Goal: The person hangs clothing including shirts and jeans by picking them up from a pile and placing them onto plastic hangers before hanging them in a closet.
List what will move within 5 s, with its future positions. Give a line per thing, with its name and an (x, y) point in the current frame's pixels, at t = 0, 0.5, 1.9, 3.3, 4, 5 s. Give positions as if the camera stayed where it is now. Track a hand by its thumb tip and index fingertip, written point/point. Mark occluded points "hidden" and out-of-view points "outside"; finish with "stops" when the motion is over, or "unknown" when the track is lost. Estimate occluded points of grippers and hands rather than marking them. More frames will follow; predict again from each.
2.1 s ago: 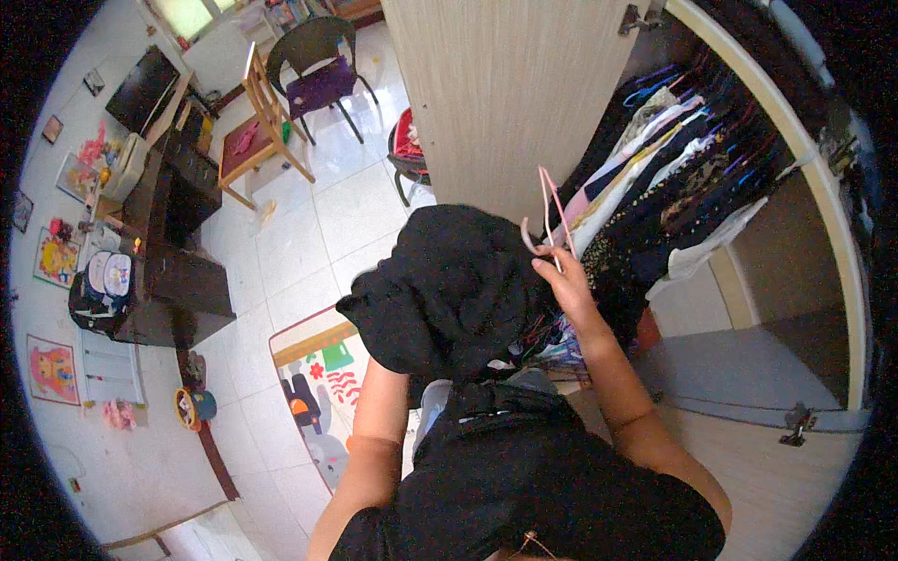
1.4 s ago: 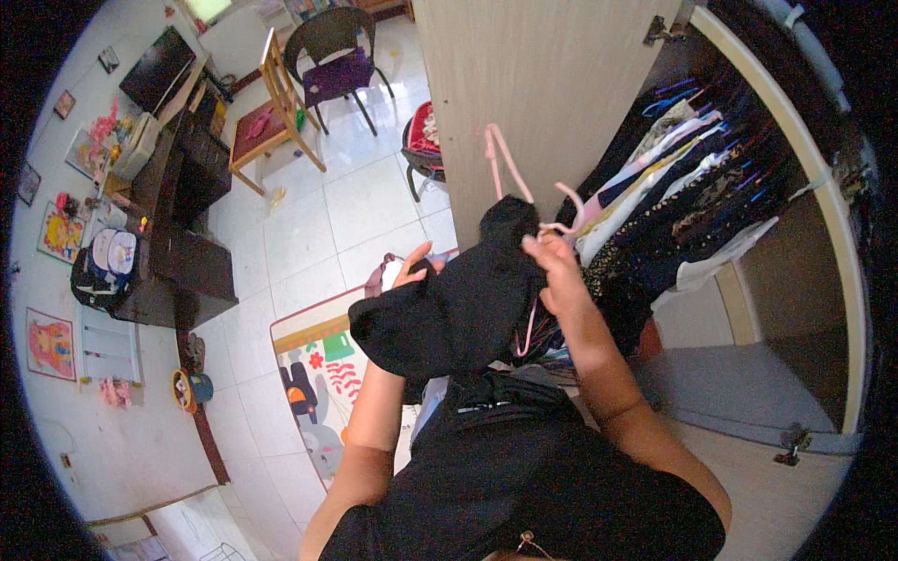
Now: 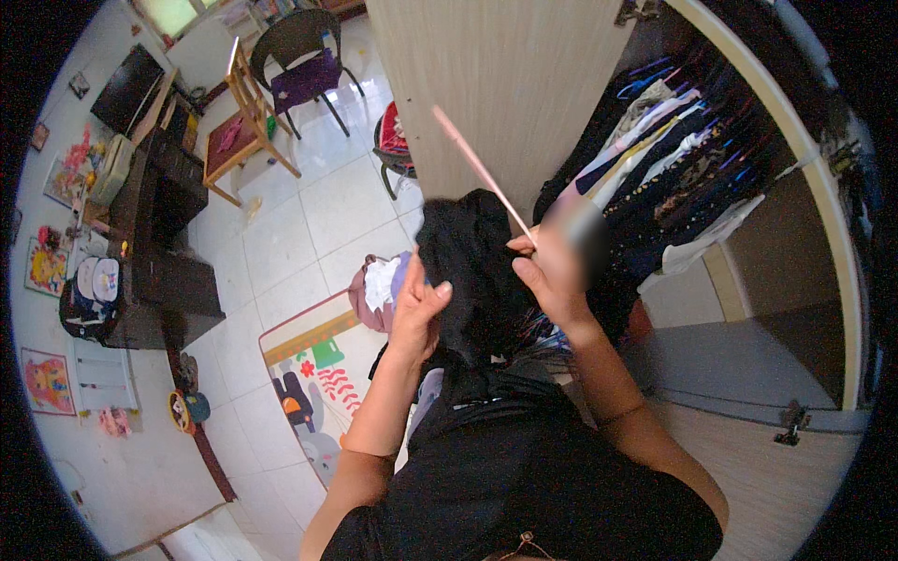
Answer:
black top: (474, 273) (476, 303) (466, 300) (511, 300) (571, 292) (675, 356)
pink plastic hanger: (522, 227) (476, 254) (494, 297) (561, 266) (704, 340) (764, 319)
left hand: (454, 286)/(431, 239) (449, 271)/(450, 245) (428, 237)/(422, 223) (501, 303)/(489, 278) (524, 208)/(522, 195) (621, 371)/(626, 358)
right hand: (507, 266)/(516, 244) (464, 292)/(477, 281) (504, 288)/(492, 277) (560, 247)/(555, 239) (725, 351)/(717, 335) (790, 293)/(785, 293)

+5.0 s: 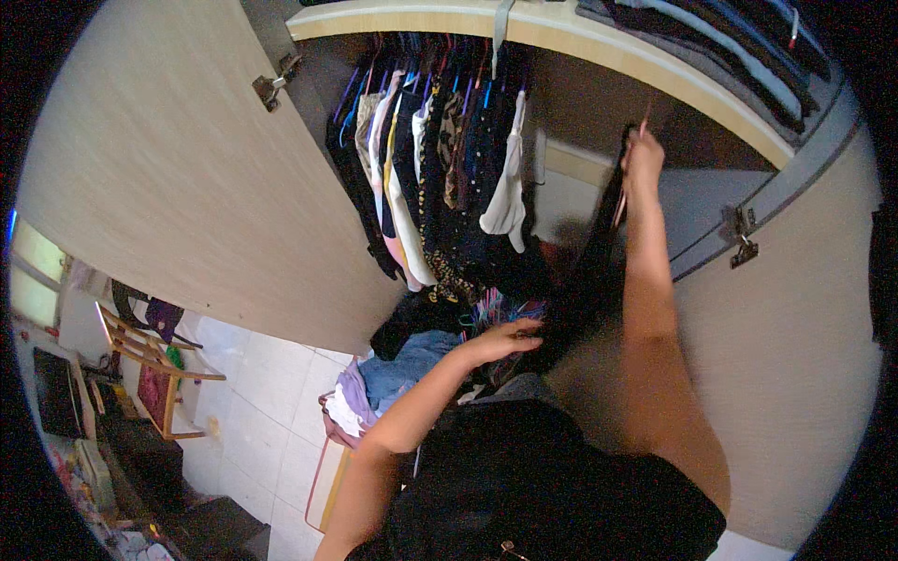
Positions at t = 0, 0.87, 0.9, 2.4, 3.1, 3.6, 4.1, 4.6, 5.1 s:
black top: (589, 273) (507, 193) (505, 194) (475, 207) stops
pink plastic hanger: (629, 175) (520, 105) (518, 106) hidden hidden hidden hidden hidden hidden
black velvety garment with gold label: (414, 318) (414, 318) (414, 318) (414, 318) (411, 326) (373, 368) (346, 408) (343, 412) (352, 419)
green plastic hanger: hidden hidden hidden hidden hidden (502, 396) (285, 385) (265, 382) (323, 319)
left hand: (538, 343)/(539, 324) (488, 306)/(487, 299) (483, 308)/(483, 301) (434, 378)/(433, 374) (427, 347)/(421, 342) (362, 407)/(356, 400) (407, 459)/(404, 418) (399, 429)/(401, 421) (310, 415)/(319, 389)
right hand: (631, 131)/(627, 136) (527, 50)/(514, 56) (529, 52)/(516, 58) (494, 346)/(499, 347) (482, 334)/(487, 335) (495, 371)/(490, 373) (376, 374)/(377, 383) (324, 421)/(300, 400) (412, 394)/(400, 370)

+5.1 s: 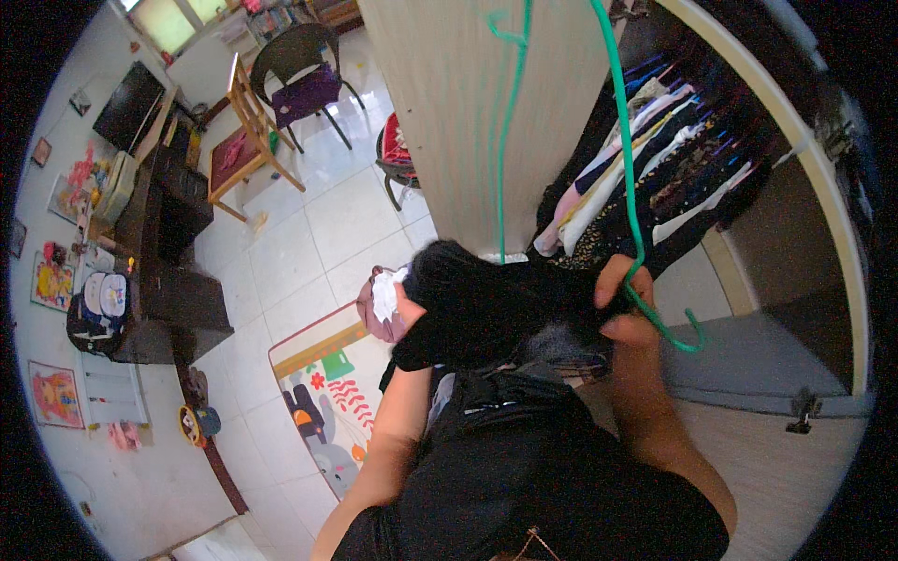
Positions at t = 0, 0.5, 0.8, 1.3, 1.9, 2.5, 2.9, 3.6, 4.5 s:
black velvety garment with gold label: (491, 309) (459, 278) (471, 290) (416, 261) (461, 256) (493, 287) (484, 301) (512, 299) (468, 321)
green plastic hanger: (582, 210) (578, 213) (659, 204) (540, 255) (559, 275) (514, 228) (492, 247) (524, 236) (525, 302)
left hand: (404, 274)/(430, 258) (389, 262)/(390, 240) (345, 273)/(338, 256) (452, 283)/(450, 269) (436, 292)/(431, 264) (487, 308)/(490, 285) (479, 284)/(452, 244) (501, 305)/(475, 283) (465, 253)/(460, 248)
right hand: (607, 330)/(607, 304) (601, 252)/(569, 253) (695, 256)/(649, 225) (537, 266)/(531, 251) (534, 262)/(549, 240) (526, 248)/(528, 232) (506, 268)/(502, 261) (542, 261)/(534, 251) (540, 306)/(533, 311)

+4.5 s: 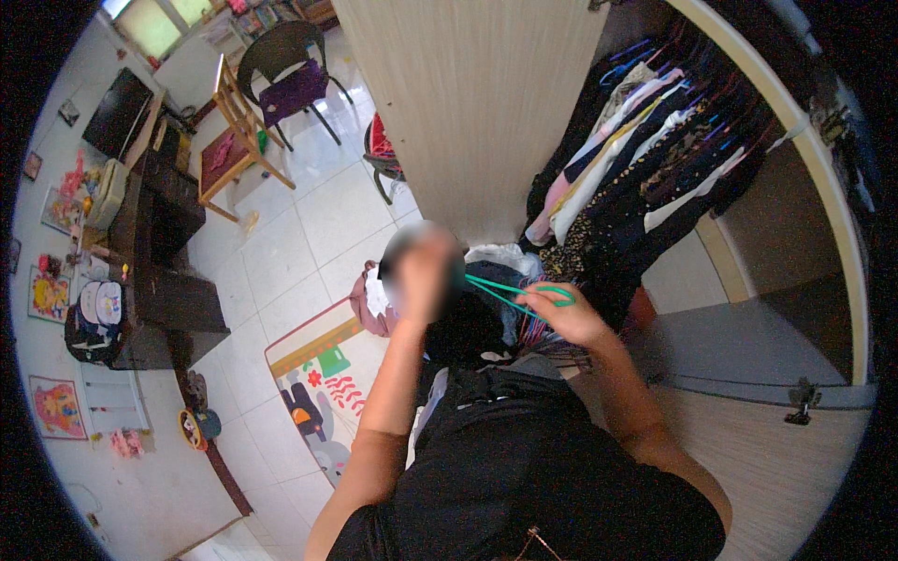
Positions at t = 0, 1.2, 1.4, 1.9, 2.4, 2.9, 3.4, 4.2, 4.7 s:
black velvety garment with gold label: (456, 316) (508, 284) (505, 279) (505, 292) (595, 274) (660, 354) (722, 256) (699, 220) (699, 220)
green plastic hanger: (512, 295) (560, 271) (545, 259) (585, 287) (681, 285) (760, 295) hidden hidden hidden
left hand: (450, 247)/(445, 241) (493, 338)/(492, 315) (491, 316)/(488, 286) (455, 236)/(467, 204) (530, 248)/(517, 201) (567, 373)/(561, 366) (613, 339)/(618, 335) (571, 294)/(570, 291) (512, 325)/(513, 326)
right hand: (527, 298)/(521, 303) (589, 204)/(583, 196) (549, 224)/(539, 219) (587, 290)/(571, 281) (720, 337)/(694, 282) (768, 293)/(764, 291) (788, 142)/(787, 142) (746, 173)/(744, 172) (596, 305)/(591, 309)

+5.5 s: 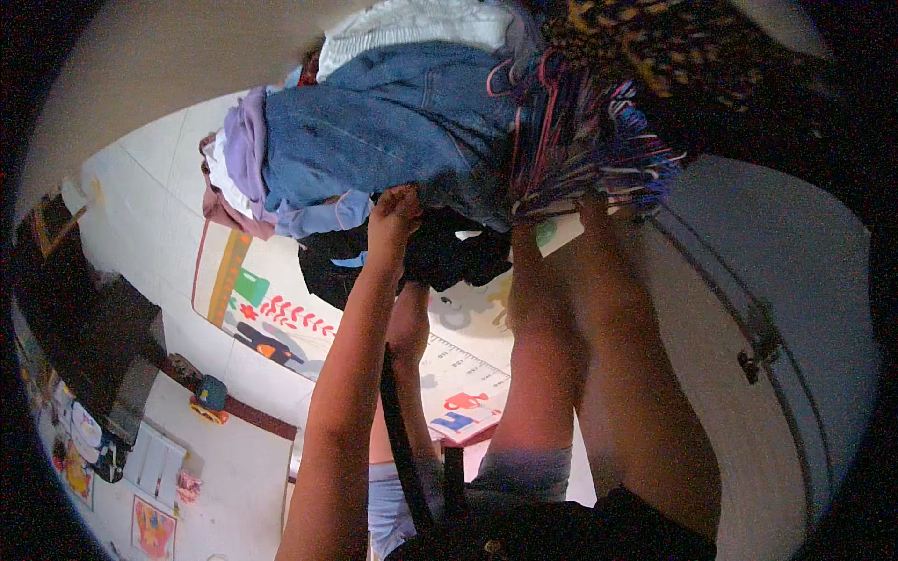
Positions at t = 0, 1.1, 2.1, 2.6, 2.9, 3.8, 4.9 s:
blue denim shorts: (393, 133) (383, 144) hidden hidden hidden outside hidden
left hand: (417, 196)/(419, 193) (408, 200)/(400, 189) unknown
right hand: (574, 166)/(570, 174) (587, 159)/(583, 162) outside unknown

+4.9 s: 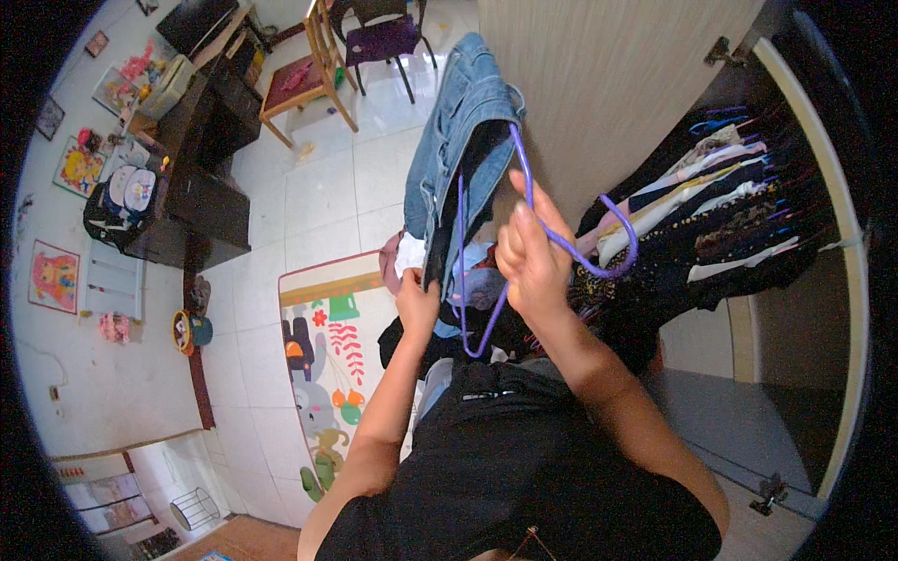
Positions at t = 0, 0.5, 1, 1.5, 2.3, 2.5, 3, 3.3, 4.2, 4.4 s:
blue denim shorts: (456, 161) (454, 224) (469, 275) (473, 295) (572, 228) (592, 237) (594, 315) (597, 343) (728, 297) (721, 296)
purple plastic hanger: (512, 238) (476, 230) (488, 248) (507, 272) (637, 249) (639, 260) (651, 353) (709, 381) (775, 258) (778, 266)
left hand: (432, 281)/(418, 274) (431, 345)/(417, 331) (422, 269)/(415, 255) (385, 190)/(401, 209) (524, 352)/(524, 295) (483, 332)/(509, 297) (483, 343)/(488, 319) (520, 343)/(522, 331) (607, 319)/(612, 312) (587, 311)/(591, 305)
right hand: (521, 209)/(509, 177) (472, 194)/(471, 180) (474, 239)/(467, 230) (524, 289)/(499, 275) (666, 220)/(668, 207) (682, 216)/(684, 209) (717, 360)/(735, 326) (766, 404)/(765, 392) (827, 244)/(814, 234) (817, 257)/(811, 255)

